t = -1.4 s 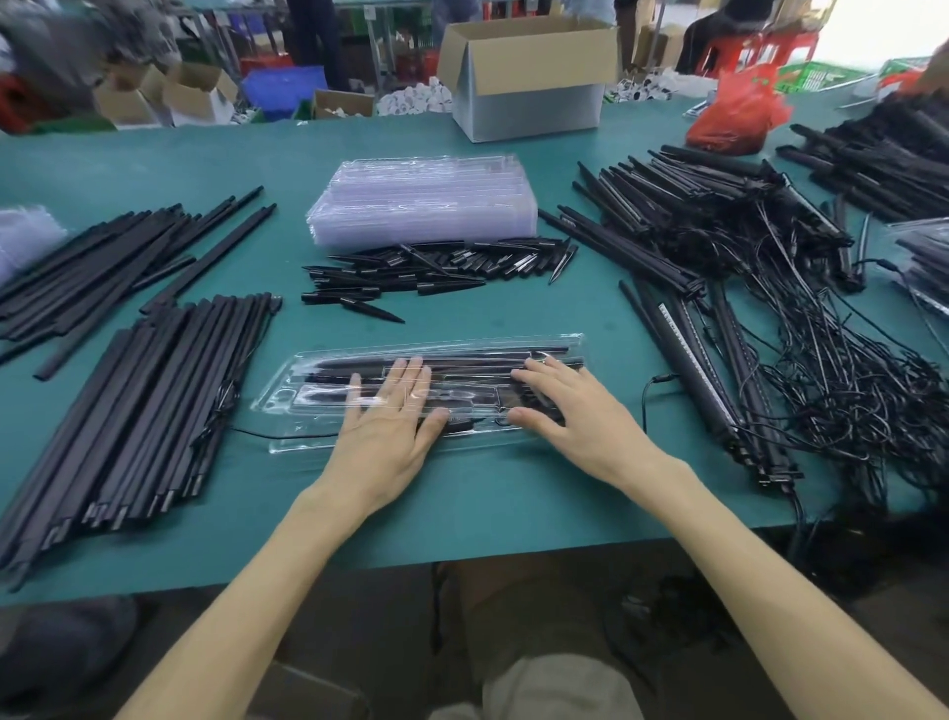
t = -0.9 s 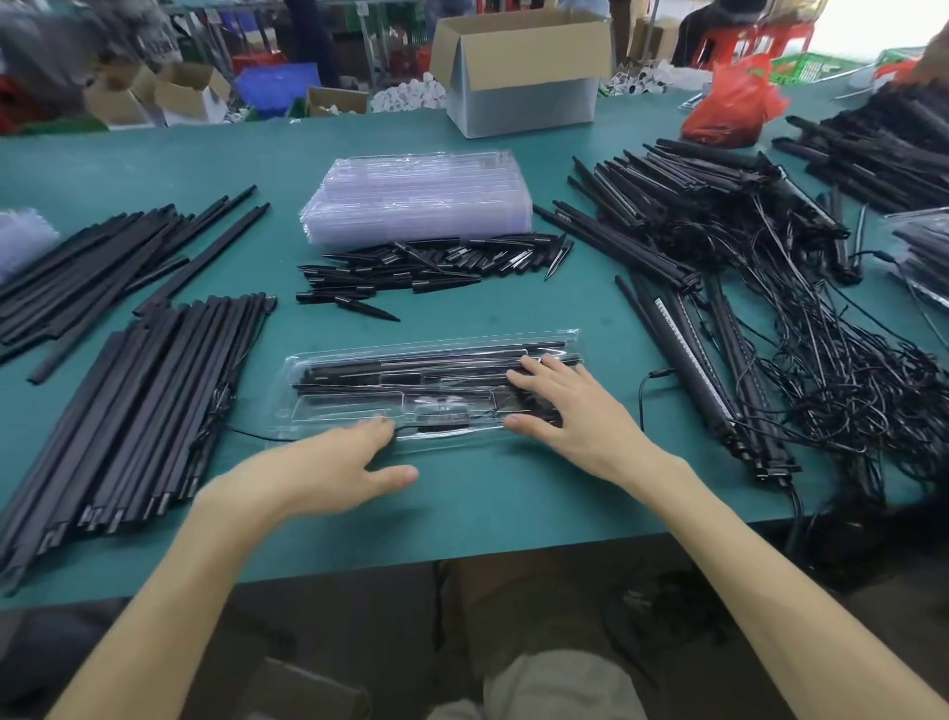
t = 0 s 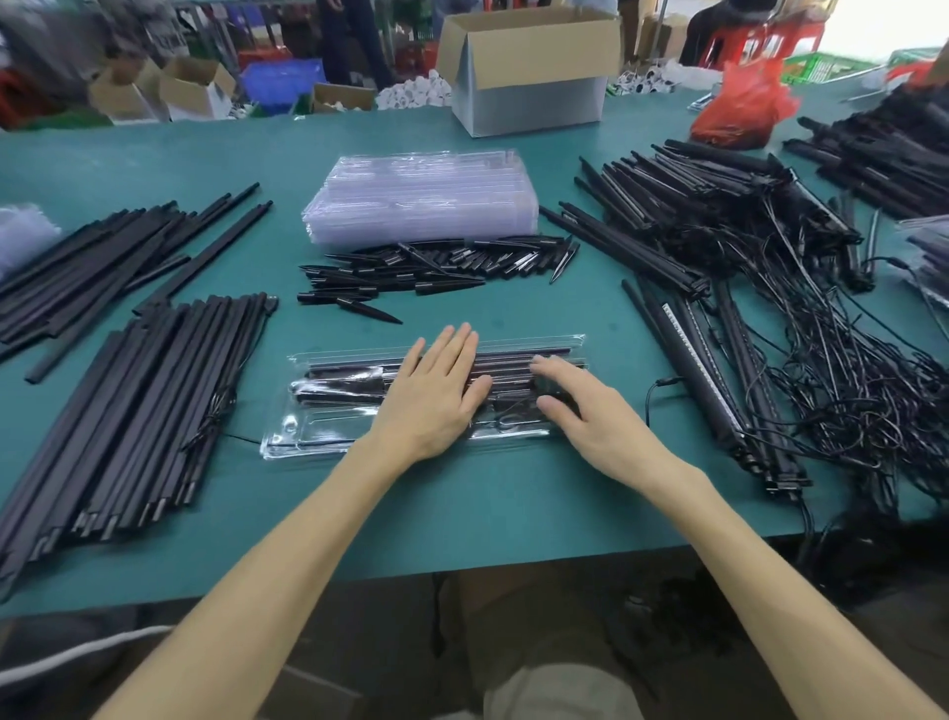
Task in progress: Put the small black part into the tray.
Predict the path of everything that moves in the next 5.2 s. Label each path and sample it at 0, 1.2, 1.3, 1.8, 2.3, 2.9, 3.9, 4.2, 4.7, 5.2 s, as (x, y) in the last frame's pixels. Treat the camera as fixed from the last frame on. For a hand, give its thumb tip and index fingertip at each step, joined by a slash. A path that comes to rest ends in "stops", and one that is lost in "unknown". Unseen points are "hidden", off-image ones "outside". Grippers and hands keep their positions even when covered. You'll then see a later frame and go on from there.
left hand: (483, 377)/(471, 331) (484, 373)/(489, 334) (485, 373)/(490, 335) (483, 374)/(490, 336) (483, 373)/(489, 338) (482, 371)/(489, 337) (481, 372)/(487, 337) (475, 371)/(474, 334) (419, 449)/(418, 404) (406, 395)/(418, 400)
right hand: (543, 396)/(531, 363) (592, 393)/(592, 407) (592, 396)/(591, 409) (588, 397)/(586, 408) (589, 401)/(588, 406) (587, 399)/(584, 410) (590, 402)/(586, 409) (588, 399)/(584, 408) (589, 399)/(583, 407) (602, 387)/(596, 406)

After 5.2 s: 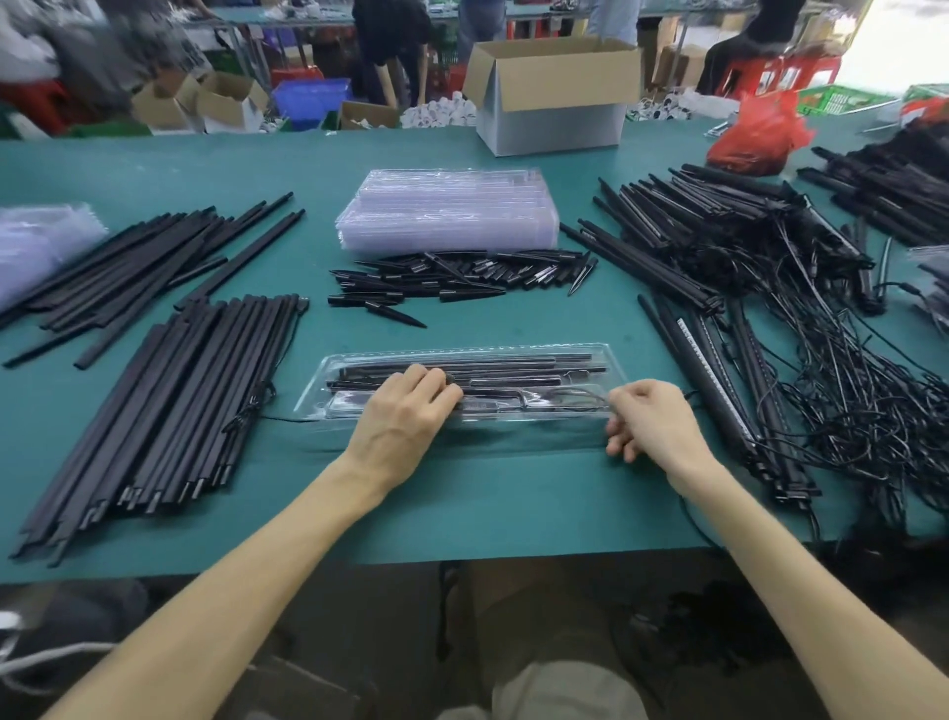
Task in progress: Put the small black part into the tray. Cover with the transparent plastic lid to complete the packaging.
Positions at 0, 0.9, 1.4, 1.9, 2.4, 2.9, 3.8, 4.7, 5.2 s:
clear blister pack filled with black parts: (464, 384) (468, 376) (466, 378) (468, 380) (468, 383) (468, 378) (477, 381) (474, 378) (425, 157)
left hand: (431, 393)/(441, 399) (437, 380)/(440, 381) (442, 378)/(440, 376) (445, 383)/(438, 380) (444, 390)/(441, 378) (445, 383)/(449, 368) (378, 411)/(412, 378) (361, 341)/(371, 290) (374, 379)/(386, 353)
right hand: (618, 395)/(611, 413) (504, 379)/(495, 383) (503, 372)/(495, 380) (494, 377)/(492, 383) (493, 382)/(494, 383) (491, 388)/(494, 372) (513, 441)/(515, 394) (570, 397)/(559, 410) (492, 197)/(481, 206)

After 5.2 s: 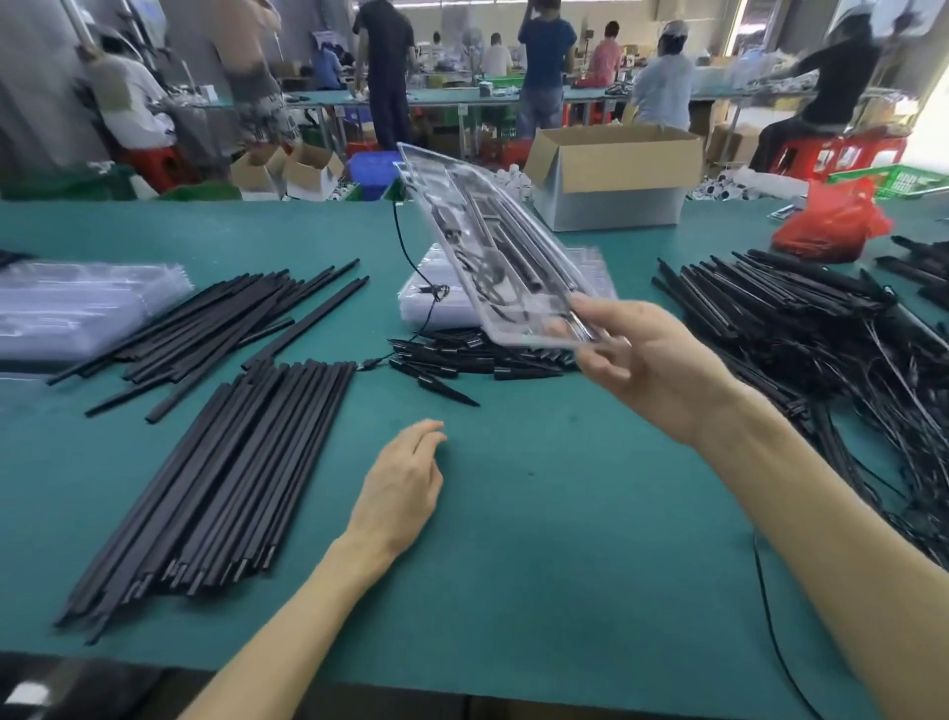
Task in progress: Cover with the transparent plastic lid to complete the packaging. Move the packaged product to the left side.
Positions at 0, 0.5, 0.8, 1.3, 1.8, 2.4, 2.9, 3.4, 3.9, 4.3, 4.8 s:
clear blister pack filled with black parts: (501, 255) (372, 132) (353, 249) (358, 300) stops
clear plastic clamshell tray: hidden hidden hidden hidden hidden (511, 269) (514, 269) (508, 295) (535, 464) (541, 522) (534, 514)
long black strip: hidden hidden hidden hidden hidden hidden hidden hidden hidden (288, 472) (320, 456)
left hand: (425, 462)/(439, 435) (423, 449)/(430, 414) (424, 453)/(432, 424) (424, 456)/(432, 428) (426, 462)/(432, 433) (427, 459)/(433, 432) (425, 461)/(433, 433) (425, 455)/(432, 429) (336, 442)/(360, 423) (315, 454)/(318, 439) (321, 454)/(312, 454)
right hand: (571, 304)/(558, 311) (391, 190)/(391, 204) (365, 281)/(366, 293) (350, 353)/(364, 355) (475, 298)/(484, 283) (531, 285)/(524, 290) (569, 282)/(542, 272) (538, 344)/(516, 312) (601, 586)/(553, 498) (586, 629)/(539, 537) (530, 592)/(535, 527)

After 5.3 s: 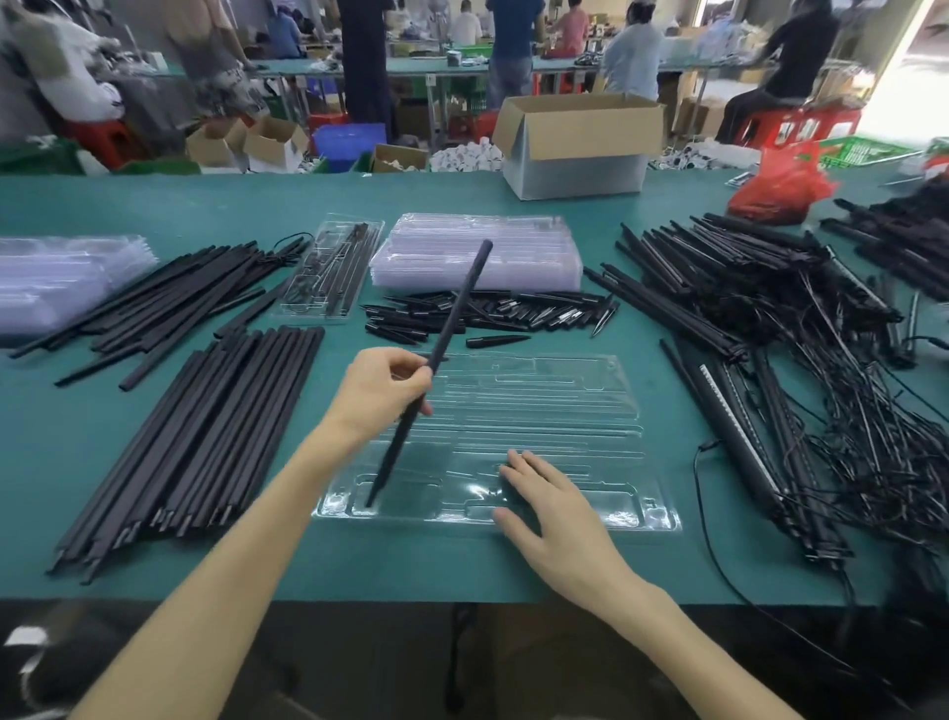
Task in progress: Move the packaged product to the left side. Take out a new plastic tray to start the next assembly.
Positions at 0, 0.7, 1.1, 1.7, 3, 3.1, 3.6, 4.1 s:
long black strip: (430, 371) (462, 384) (509, 419) (492, 429) (484, 429) stops
left hand: (426, 372)/(432, 379) (438, 362)/(440, 368) (404, 389)/(402, 381) (461, 428)/(466, 418) (485, 414)/(495, 399) (497, 405)/(502, 375) (498, 403)/(494, 368) (496, 401)/(492, 366)
right hand: (492, 504)/(498, 455) (586, 424)/(576, 427) (639, 419)/(624, 429) (618, 433)/(615, 421) (585, 454)/(571, 438) (585, 453)/(570, 436) (545, 369)/(542, 355) (503, 334)/(492, 329)

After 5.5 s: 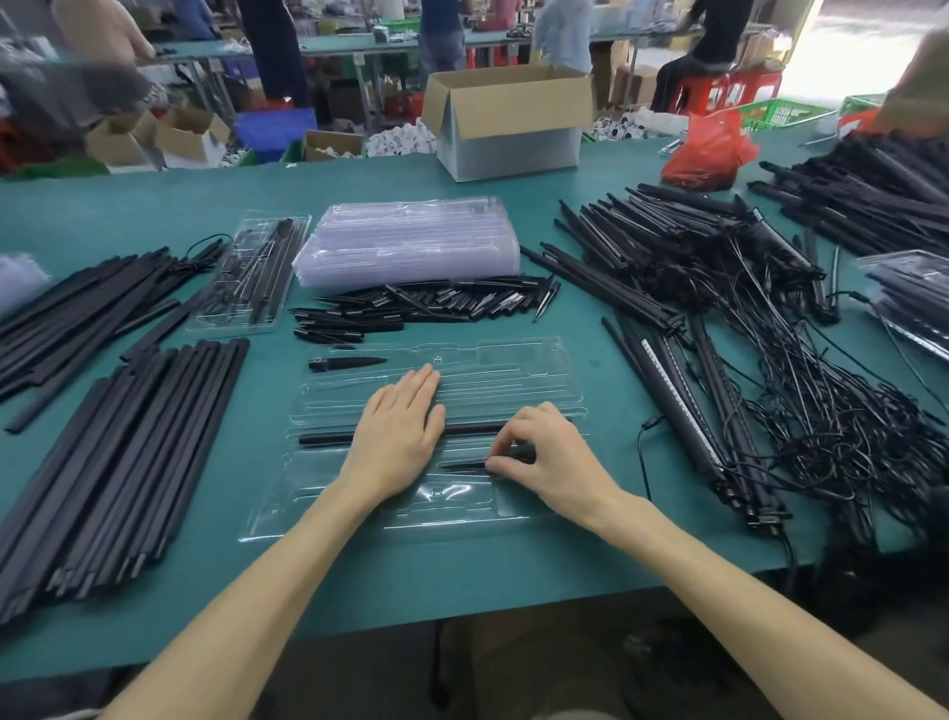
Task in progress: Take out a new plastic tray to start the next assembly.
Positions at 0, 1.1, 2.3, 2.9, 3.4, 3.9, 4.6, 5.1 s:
clear plastic clamshell tray: (427, 436) (425, 438) (441, 416) (438, 421) (430, 431) (431, 436) (440, 440) (440, 440)
long black strip: (423, 434) (423, 433) (445, 407) (440, 412) (434, 424) (437, 427) (445, 431) (445, 431)
small black pointed stake: (486, 463) (503, 450) (508, 481) stops
bundle of black rods with cord: hidden hidden (626, 246) (634, 216) (624, 94) (620, 188) (416, 411) (362, 428)
left hand: (437, 404)/(432, 368) (504, 376)/(488, 362) (518, 380)/(499, 355) (516, 381)/(500, 361) (517, 384)/(498, 365) (517, 393)/(511, 370) (484, 412)/(499, 399) (448, 419)/(444, 408)
right hand: (486, 462)/(493, 460) (503, 443)/(514, 435) (603, 258)/(627, 250) (634, 213)/(647, 227) (681, 92)/(660, 108) (638, 196)/(625, 200) (541, 423)/(534, 386) (609, 424)/(610, 372)

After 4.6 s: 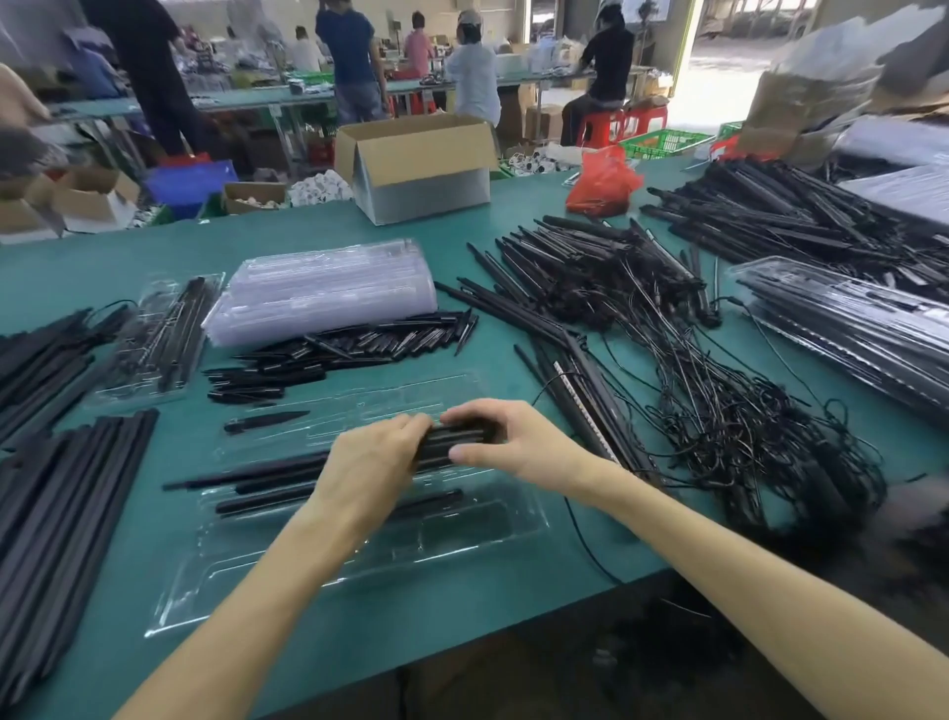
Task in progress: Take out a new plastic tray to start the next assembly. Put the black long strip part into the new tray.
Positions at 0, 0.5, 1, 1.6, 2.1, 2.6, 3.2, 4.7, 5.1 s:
bundle of black rods with cord: (334, 462) (282, 486) (282, 526) stops
black LED light bar: (611, 416) (611, 416) (611, 416) (633, 409) (643, 399) (667, 405) (666, 427) (680, 434) (697, 436)
left hand: (405, 453)/(418, 437) (371, 465)/(366, 453) (532, 400)/(529, 390) (560, 364)/(558, 368) (504, 332)/(517, 333) (485, 334)/(498, 337) (621, 385)/(624, 359) (602, 401)/(628, 409) (613, 387)/(645, 393)
right hand: (455, 457)/(447, 421) (526, 446)/(521, 397) (573, 436)/(557, 395) (608, 424)/(601, 398) (634, 414)/(620, 383) (661, 417)/(651, 389) (654, 425)/(645, 403) (632, 442)/(643, 441) (643, 452)/(658, 451)

